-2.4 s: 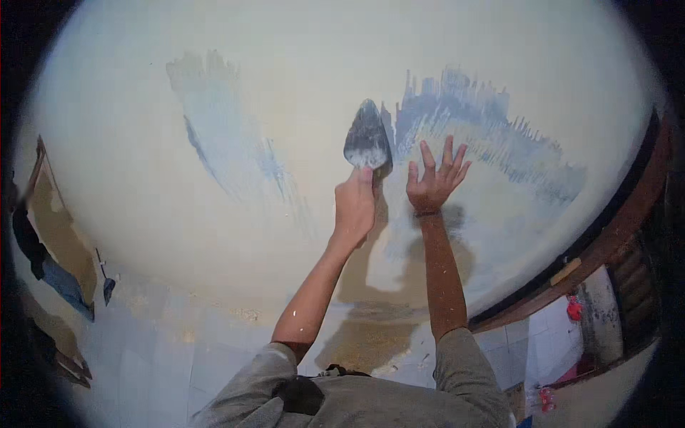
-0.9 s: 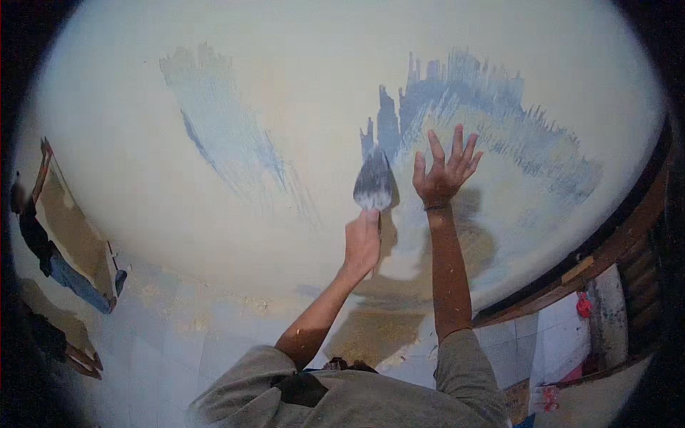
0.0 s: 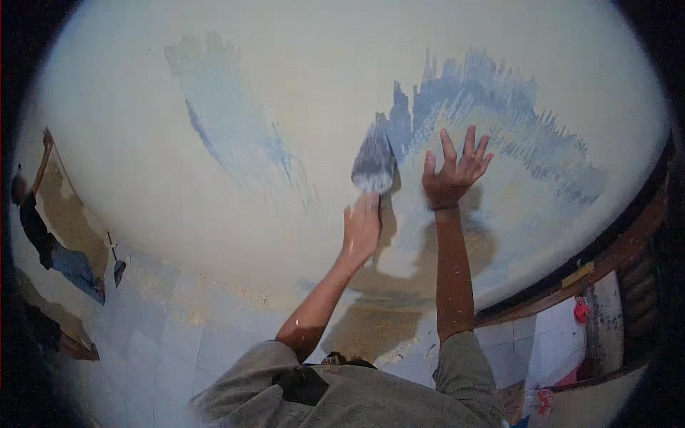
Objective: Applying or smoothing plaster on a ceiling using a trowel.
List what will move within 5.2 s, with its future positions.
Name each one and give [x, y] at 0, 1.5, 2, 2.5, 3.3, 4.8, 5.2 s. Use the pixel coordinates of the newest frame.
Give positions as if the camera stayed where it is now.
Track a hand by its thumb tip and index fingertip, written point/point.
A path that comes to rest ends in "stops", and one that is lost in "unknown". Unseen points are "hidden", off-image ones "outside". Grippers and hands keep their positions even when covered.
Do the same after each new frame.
pointed metal trowel: [374, 169] [380, 134] [399, 153] [370, 177] [351, 125] [383, 236] [385, 237]
left hand: [374, 202]/[378, 217] [379, 163]/[381, 180] [395, 167]/[392, 181] [364, 194]/[368, 204] [357, 158]/[362, 177] [377, 247]/[377, 257] [385, 250]/[387, 259]
right hand: [434, 151]/[446, 131] [435, 153]/[446, 133] [448, 112]/[462, 89] [446, 98]/[459, 70] unknown

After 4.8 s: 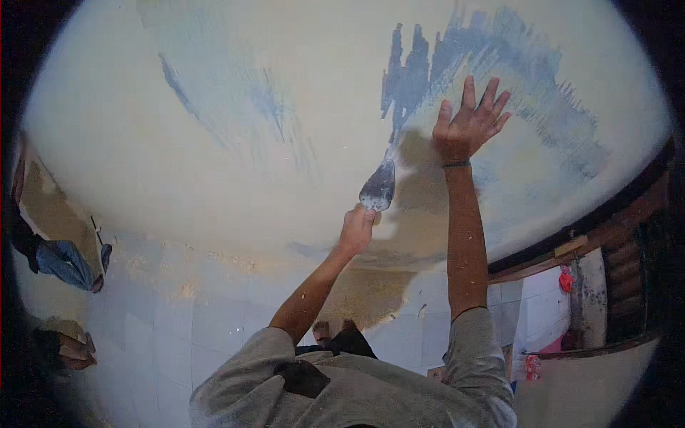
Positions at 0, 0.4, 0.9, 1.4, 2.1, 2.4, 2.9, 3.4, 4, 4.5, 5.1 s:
pointed metal trowel: [378, 192] [380, 193] [376, 181] [370, 192] [368, 202] [371, 190] [371, 173] [368, 185] [374, 194] [378, 176] [377, 176]
left hand: [372, 205]/[371, 215] [381, 207]/[382, 217] [377, 201]/[380, 218] [371, 206]/[372, 221] [368, 218]/[368, 230] [375, 206]/[378, 218] [378, 200]/[377, 217] [373, 202]/[375, 219] [373, 210]/[375, 229] [378, 193]/[379, 214] [377, 196]/[382, 214]

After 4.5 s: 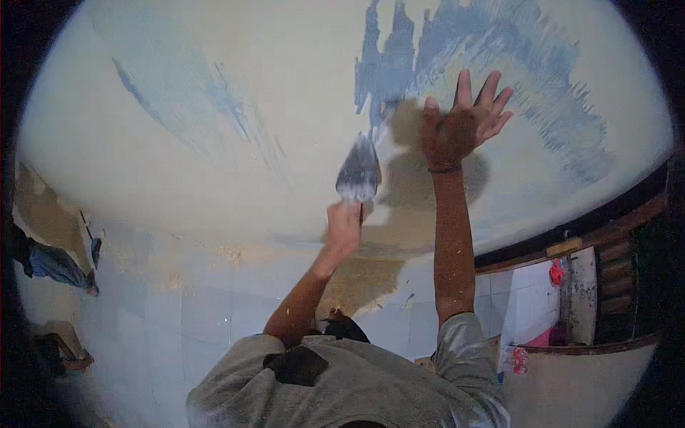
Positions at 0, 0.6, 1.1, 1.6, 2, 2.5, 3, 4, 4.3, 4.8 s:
pointed metal trowel: [358, 177] [356, 176] [354, 188] [349, 199] [344, 197] [352, 189] [350, 211] [356, 205] [358, 208] [349, 185]
left hand: [356, 196]/[359, 216] [356, 199]/[361, 216] [355, 212]/[359, 229] [350, 218]/[354, 236] [344, 216]/[346, 229] [353, 206]/[354, 225] [348, 232]/[354, 245] [356, 223]/[357, 231] [361, 231]/[362, 239] [349, 206]/[358, 225]

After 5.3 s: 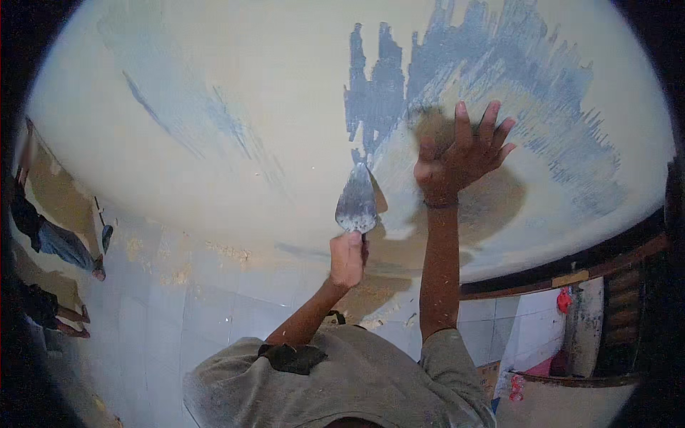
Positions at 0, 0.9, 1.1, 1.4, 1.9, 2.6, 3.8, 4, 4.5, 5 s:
pointed metal trowel: [356, 207] [360, 204] [354, 170] [356, 179] [357, 161] [354, 104] [354, 127] [365, 137] [358, 107] [355, 94]
left hand: [351, 228]/[359, 248] [359, 224]/[360, 236] [362, 205]/[359, 215] [356, 204]/[358, 215] [358, 189]/[356, 196] [353, 138]/[365, 160] [355, 154]/[366, 174] [359, 160]/[371, 184] [353, 144]/[364, 171] [352, 133]/[364, 160]
right hand: [422, 134]/[454, 103] [418, 123]/[442, 93] [417, 118]/[441, 89] [417, 117]/[441, 89] unknown

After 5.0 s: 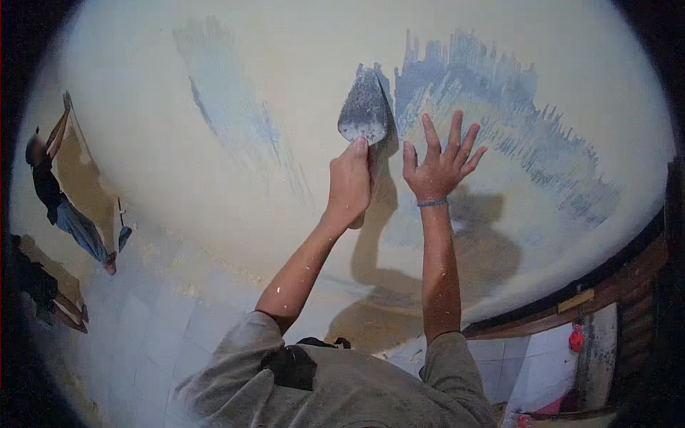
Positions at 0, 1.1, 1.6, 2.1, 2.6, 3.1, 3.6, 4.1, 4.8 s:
pointed metal trowel: [363, 116] [361, 112] [359, 119] [382, 124] [376, 88] [400, 188] [482, 130] [462, 111] [454, 102]
left hand: [360, 143]/[369, 168] [359, 139]/[372, 169] [355, 146]/[368, 173] [375, 153]/[380, 177] [380, 129]/[384, 139] [393, 199]/[390, 211] [369, 68]/[379, 37] unknown

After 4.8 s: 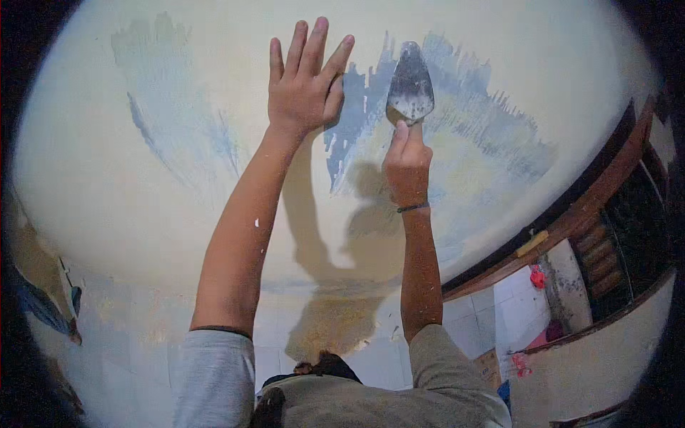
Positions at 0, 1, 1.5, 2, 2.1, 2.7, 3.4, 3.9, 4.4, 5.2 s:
pointed metal trowel: [410, 94] [398, 116] [398, 95] [391, 108] [391, 93] [399, 100] [419, 126] [381, 214] [356, 229] [346, 240]
right hand: [392, 134]/[401, 128] [388, 147]/[394, 145] [388, 132]/[394, 132] [383, 137]/[390, 140] [384, 128]/[390, 134] [391, 129]/[393, 139] [406, 151]/[410, 149] [375, 223]/[383, 219] [352, 238]/[358, 237] [341, 256]/[349, 249]

